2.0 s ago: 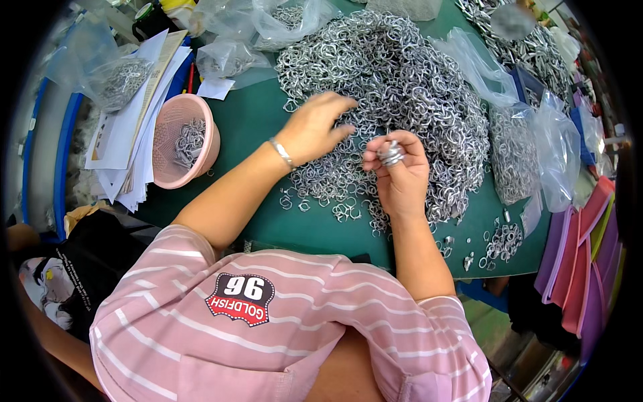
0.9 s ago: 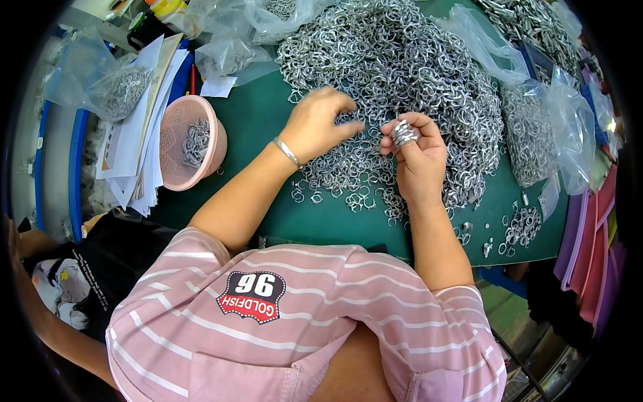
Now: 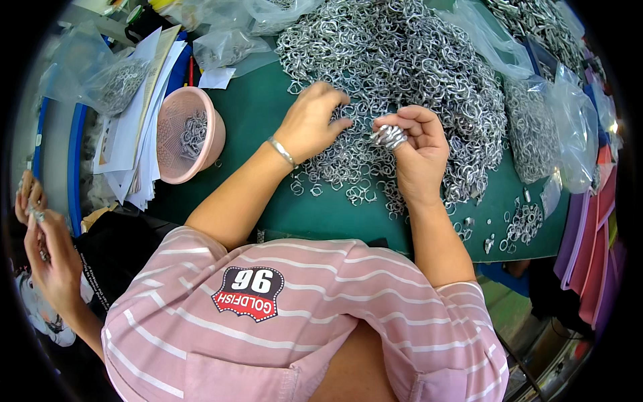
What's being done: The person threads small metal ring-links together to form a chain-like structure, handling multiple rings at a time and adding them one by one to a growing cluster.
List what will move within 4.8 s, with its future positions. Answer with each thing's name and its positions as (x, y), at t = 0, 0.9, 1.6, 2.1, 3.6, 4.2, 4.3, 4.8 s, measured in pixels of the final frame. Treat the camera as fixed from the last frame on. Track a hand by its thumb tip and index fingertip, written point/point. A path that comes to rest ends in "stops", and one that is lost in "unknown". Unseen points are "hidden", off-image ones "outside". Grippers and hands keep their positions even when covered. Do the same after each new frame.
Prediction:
bunch of silver metal rings: (390, 137) (382, 140) (392, 133) (395, 133) (379, 144) (378, 146) (380, 143) (397, 134)
left hand: (347, 119)/(347, 101) (366, 131)/(368, 119) (369, 127)/(368, 120) (374, 128)/(374, 117) (354, 117)/(358, 113) (368, 132)/(372, 125) (361, 129)/(365, 123) (356, 122)/(359, 117)
right hand: (390, 132)/(396, 110) (384, 142)/(379, 125) (389, 133)/(386, 120) (391, 131)/(391, 121) (386, 141)/(373, 132) (390, 147)/(378, 135) (393, 144)/(381, 131) (395, 133)/(387, 115)

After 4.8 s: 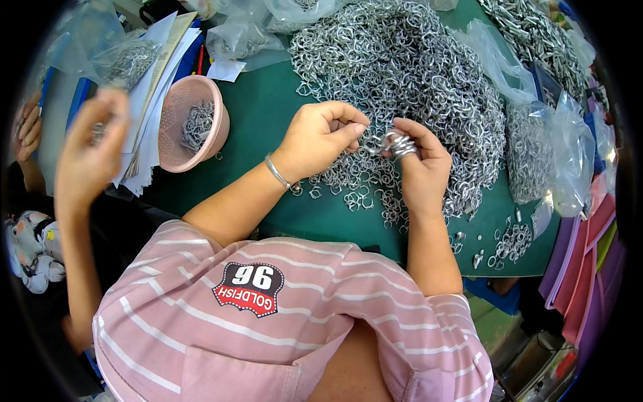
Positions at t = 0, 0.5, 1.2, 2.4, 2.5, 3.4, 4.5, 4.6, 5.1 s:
bunch of silver metal rings: (400, 145) (396, 152) (389, 154) (408, 145) (411, 146) (394, 147) (413, 141) (414, 142) (409, 139)
left hand: (363, 129)/(366, 124) (366, 154)/(368, 143) (375, 139)/(372, 133) (379, 117)/(370, 108) (380, 107)/(375, 103) (362, 111)/(365, 101) (351, 117)/(351, 114) (349, 117)/(358, 110) (375, 111)/(376, 109)
right hand: (398, 143)/(392, 125) (394, 153)/(388, 139) (387, 151)/(385, 143) (404, 140)/(405, 123) (405, 142)/(407, 125) (386, 143)/(384, 128) (408, 136)/(410, 121) stops

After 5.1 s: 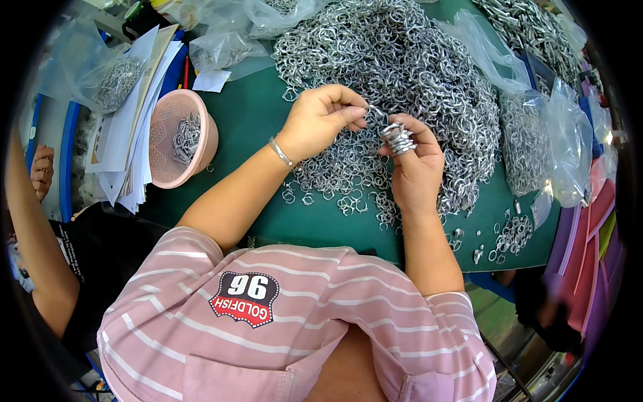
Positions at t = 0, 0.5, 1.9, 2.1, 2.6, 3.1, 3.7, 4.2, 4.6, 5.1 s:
small silver metal ring: hidden hidden hidden (339, 126) (350, 141) (354, 157) hidden hidden hidden hidden
left hand: (362, 113)/(364, 110) (367, 147)/(370, 141) (335, 132)/(333, 110) (344, 133)/(339, 120) (340, 145)/(343, 134) (343, 152)/(349, 146) (216, 44)/(218, 38) (283, 61)/(279, 56) (342, 129)/(337, 117) (339, 135)/(344, 116)
right hand: (396, 135)/(398, 120) (390, 140)/(401, 120) (591, 130)/(594, 118) (446, 131)/(442, 115) (364, 147)/(361, 137) (386, 129)/(384, 117) (368, 145)/(369, 139) (378, 143)/(377, 135) (363, 152)/(368, 139) (369, 152)/(369, 144)

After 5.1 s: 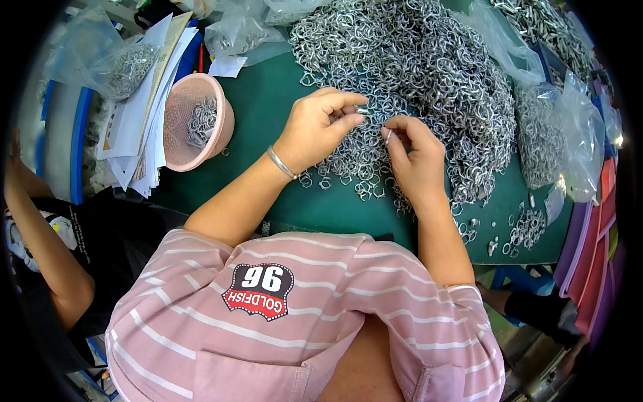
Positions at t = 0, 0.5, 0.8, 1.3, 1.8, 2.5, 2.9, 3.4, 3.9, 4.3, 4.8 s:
bunch of silver metal rings: (388, 136) (386, 140) (384, 140) (425, 122) (395, 137) (438, 134) (431, 130) (407, 134) (401, 138) (426, 131) (397, 140)
left hand: (357, 120)/(362, 101) (375, 147)/(376, 115) (376, 151)/(378, 114) (367, 135)/(367, 123) (376, 125)/(378, 115) (382, 107)/(379, 98) (375, 117)/(376, 107) (372, 120)/(369, 114) (380, 138)/(381, 129) (375, 105)/(376, 94) (392, 121)/(386, 121)
right hand: (387, 138)/(387, 129) (389, 135)/(392, 121) (390, 135)/(397, 118) (418, 119)/(421, 104) (394, 137)/(390, 124) (434, 125)/(432, 112) (426, 122)/(424, 110) (403, 131)/(402, 119) (399, 137)/(397, 123) (425, 123)/(428, 114) (395, 138)/(396, 130)

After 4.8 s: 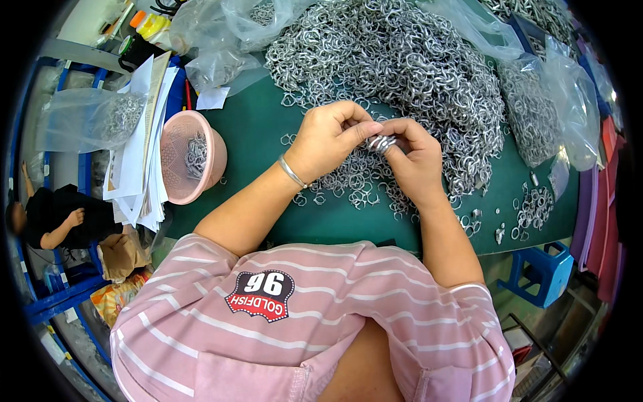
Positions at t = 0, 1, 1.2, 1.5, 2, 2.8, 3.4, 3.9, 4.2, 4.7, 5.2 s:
bunch of silver metal rings: (382, 144) (403, 140) (406, 138) (391, 141) (424, 129) (396, 134) (418, 130) (403, 136) (405, 139) (408, 136) (404, 141)
left hand: (374, 126)/(369, 127) (353, 124)/(350, 119) (352, 113)/(348, 113) (355, 114)/(362, 114) (350, 105)/(350, 100) (368, 125)/(371, 120) (360, 112)/(355, 108) (372, 116)/(375, 117) (364, 110)/(366, 105) (357, 116)/(355, 112) (370, 122)/(372, 116)
right hand: (381, 143)/(379, 134) (398, 132)/(396, 119) (400, 131)/(400, 117) (383, 139)/(385, 123) (423, 125)/(417, 104) (396, 135)/(396, 108) (412, 123)/(411, 111) (399, 136)/(399, 117) (403, 137)/(418, 110) (404, 132)/(412, 100) (400, 135)/(411, 98)

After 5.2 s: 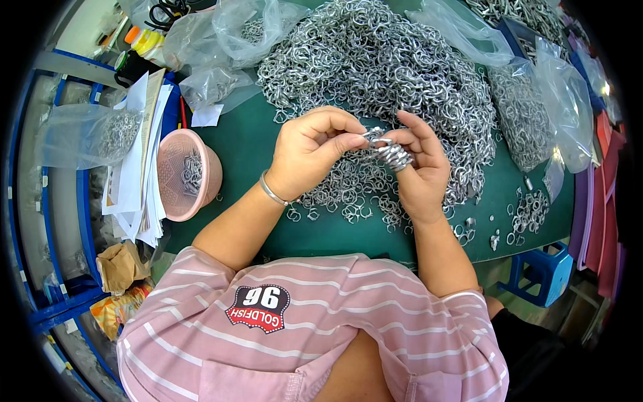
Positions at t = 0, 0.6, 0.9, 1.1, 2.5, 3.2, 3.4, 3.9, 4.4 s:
bunch of silver metal rings: (394, 156) (394, 156) (342, 200) (343, 202) (308, 183) (311, 178) (298, 167) (293, 168) (301, 173)
small silver metal ring: hidden hidden hidden hidden (365, 143) (346, 161) (346, 153) (346, 139) (366, 150)
left hand: (359, 139)/(361, 133) (336, 126)/(367, 140) (338, 164)/(355, 177) (342, 170)/(360, 185) (309, 162)/(326, 148) (328, 171)/(327, 166) (314, 161)/(313, 156) (311, 162)/(307, 154) (322, 170)/(318, 162)
right hand: (390, 150)/(399, 112) (391, 157)/(383, 139) (356, 200)/(355, 191) (358, 207)/(362, 198) (368, 138)/(363, 133) (348, 160)/(348, 155) (344, 139)/(353, 134) (345, 147)/(342, 132) (371, 156)/(368, 144)

